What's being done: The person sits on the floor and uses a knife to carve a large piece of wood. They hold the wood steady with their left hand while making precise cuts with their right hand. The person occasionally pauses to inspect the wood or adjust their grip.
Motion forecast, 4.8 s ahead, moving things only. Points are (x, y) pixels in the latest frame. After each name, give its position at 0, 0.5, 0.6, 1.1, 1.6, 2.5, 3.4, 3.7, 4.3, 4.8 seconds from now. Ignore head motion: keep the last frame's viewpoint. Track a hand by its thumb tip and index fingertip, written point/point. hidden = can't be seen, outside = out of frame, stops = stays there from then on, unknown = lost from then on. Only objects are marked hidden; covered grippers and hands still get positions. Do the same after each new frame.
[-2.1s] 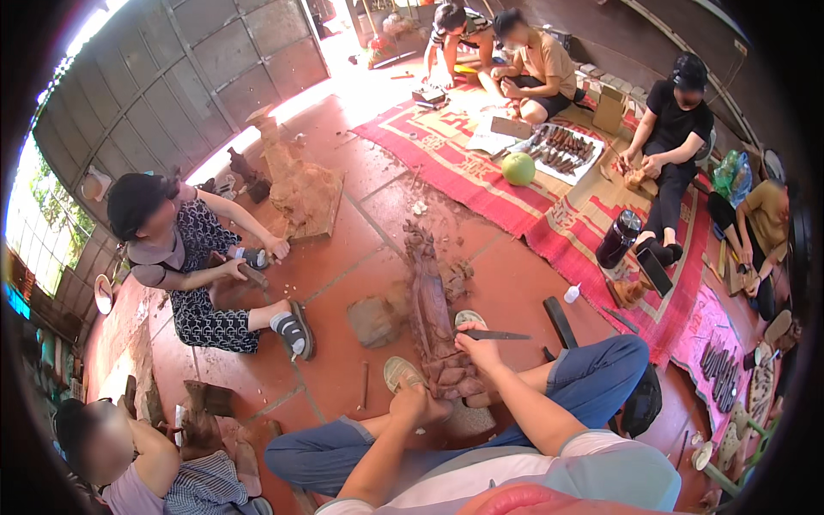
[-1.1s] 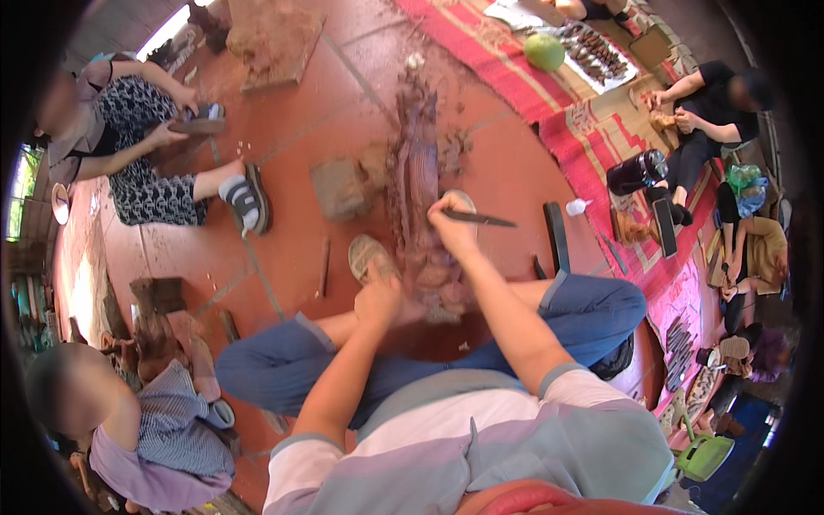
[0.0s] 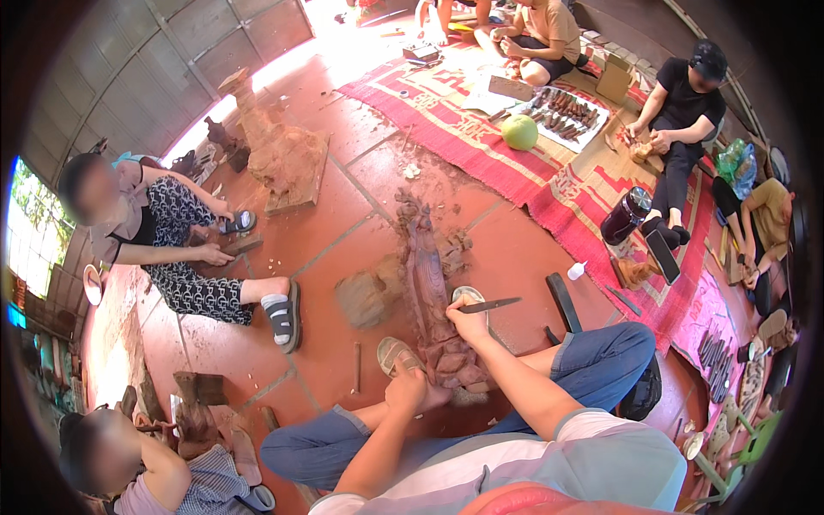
dark metal carving knife: (487, 305) (483, 302) (478, 296) (487, 298) (492, 296) (480, 302) (469, 307) (469, 306) (479, 298) (470, 303)

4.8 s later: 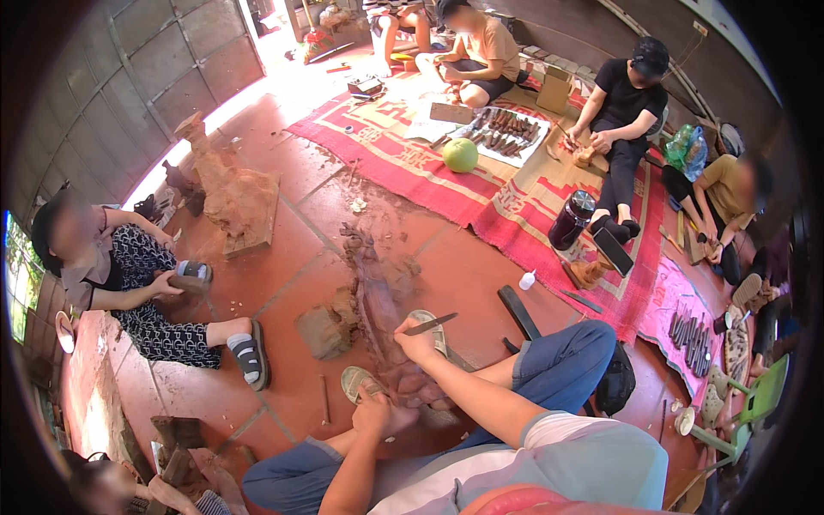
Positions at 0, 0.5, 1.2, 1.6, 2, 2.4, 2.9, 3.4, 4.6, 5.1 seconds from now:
dark metal carving knife: (427, 326) (431, 321) (436, 318) (429, 319) (440, 317) (430, 320) (447, 311) (450, 316) (444, 324) (454, 315)

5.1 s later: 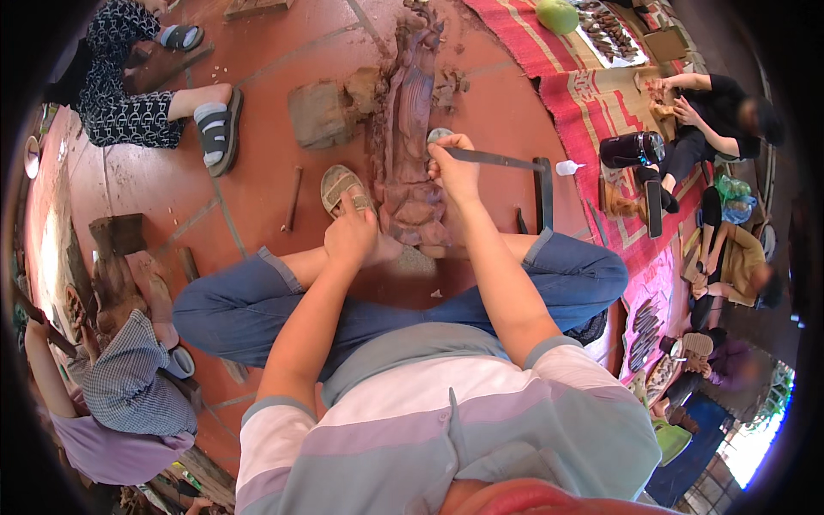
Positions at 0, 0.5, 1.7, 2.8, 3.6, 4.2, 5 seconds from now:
dark metal carving knife: (491, 158) (462, 192) (451, 176) (451, 178) (452, 181) (443, 170) (448, 185)
right hand: (433, 151)/(439, 150) (423, 165)/(432, 167) (416, 157)/(422, 159) stops

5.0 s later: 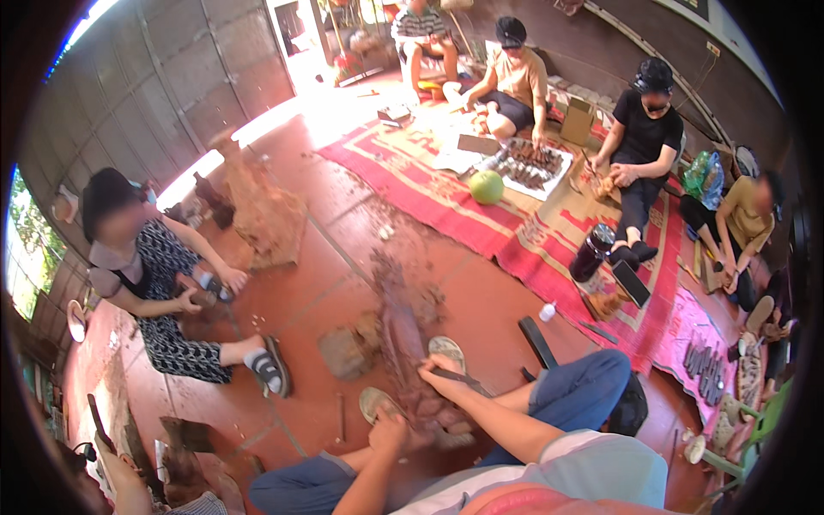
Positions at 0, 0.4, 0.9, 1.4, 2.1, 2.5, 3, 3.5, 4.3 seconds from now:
dark metal carving knife: (453, 376) (448, 369) (459, 373) (459, 376) (454, 382) (448, 379) (467, 355) (463, 357) (459, 357)
left hand: (398, 415)/(374, 406) (401, 415)/(377, 407) (400, 414)/(376, 406) (401, 415)/(377, 407) (406, 417)/(382, 409) (401, 416)/(379, 411) (413, 399)/(392, 397) (413, 398)/(389, 393) (401, 410)/(380, 404)
right hand: (420, 368)/(426, 369) (422, 369)/(427, 368) (424, 368)/(430, 370) (425, 371)/(429, 371) (428, 375)/(431, 370) (424, 375)/(428, 369) (439, 354)/(444, 352) (432, 354)/(437, 355) (425, 357)/(429, 356)

